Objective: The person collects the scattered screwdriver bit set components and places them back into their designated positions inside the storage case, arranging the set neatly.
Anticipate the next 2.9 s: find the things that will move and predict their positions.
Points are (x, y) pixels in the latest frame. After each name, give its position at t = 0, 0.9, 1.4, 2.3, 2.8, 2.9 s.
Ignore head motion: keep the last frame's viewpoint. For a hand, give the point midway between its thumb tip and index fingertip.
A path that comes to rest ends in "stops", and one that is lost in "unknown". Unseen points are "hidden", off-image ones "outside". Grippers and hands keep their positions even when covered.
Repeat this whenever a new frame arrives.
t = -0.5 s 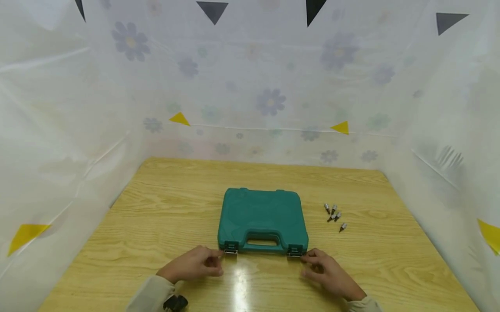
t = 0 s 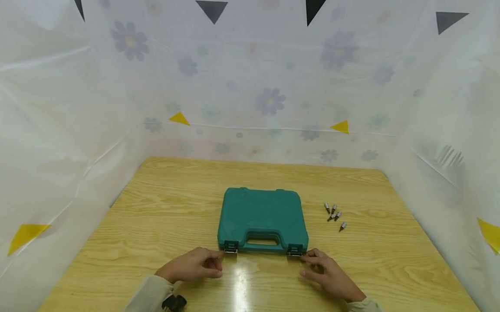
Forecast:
left hand: (227, 268) (227, 256) (227, 257) (228, 255) (228, 243) (228, 240)
right hand: (301, 263) (302, 258) (300, 258) (302, 255) (303, 244) (304, 241)

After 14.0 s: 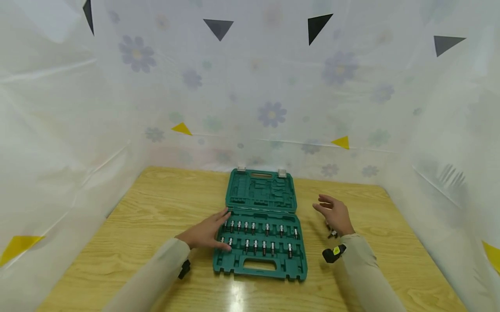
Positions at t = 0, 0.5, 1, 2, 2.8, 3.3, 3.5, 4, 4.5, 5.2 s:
silver and black screwdriver bit: hidden (343, 245) (343, 245) (343, 245) (342, 248) (343, 249) (343, 249) (342, 248) (332, 235) (297, 219)
left hand: (234, 231) (228, 241) (226, 241) (223, 242) unknown
right hand: (319, 200) (336, 211) (346, 220) (347, 239) (345, 247) (346, 247) (346, 247) (345, 244) (336, 229) (300, 215)

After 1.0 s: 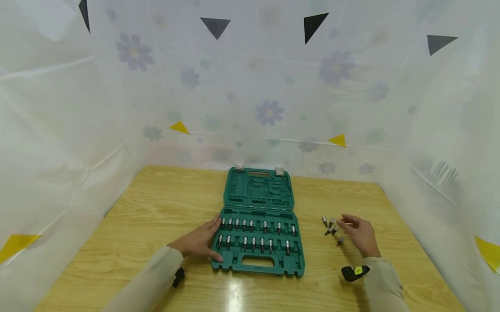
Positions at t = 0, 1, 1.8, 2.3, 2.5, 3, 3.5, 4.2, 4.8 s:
silver and black screwdriver bit: (340, 241) (340, 241) (339, 244) (340, 245) (339, 245) (339, 244) (329, 232) (295, 216) (267, 217)
right hand: (342, 217) (344, 236) (342, 243) (343, 243) (343, 243) (342, 240) (333, 225) (297, 212) (269, 215)

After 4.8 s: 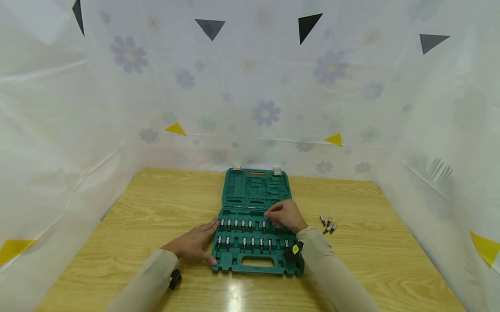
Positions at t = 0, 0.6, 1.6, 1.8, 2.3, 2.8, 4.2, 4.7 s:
silver and black screwdriver bit: (266, 218) (258, 223) stops
right hand: (267, 215) (259, 220) stops

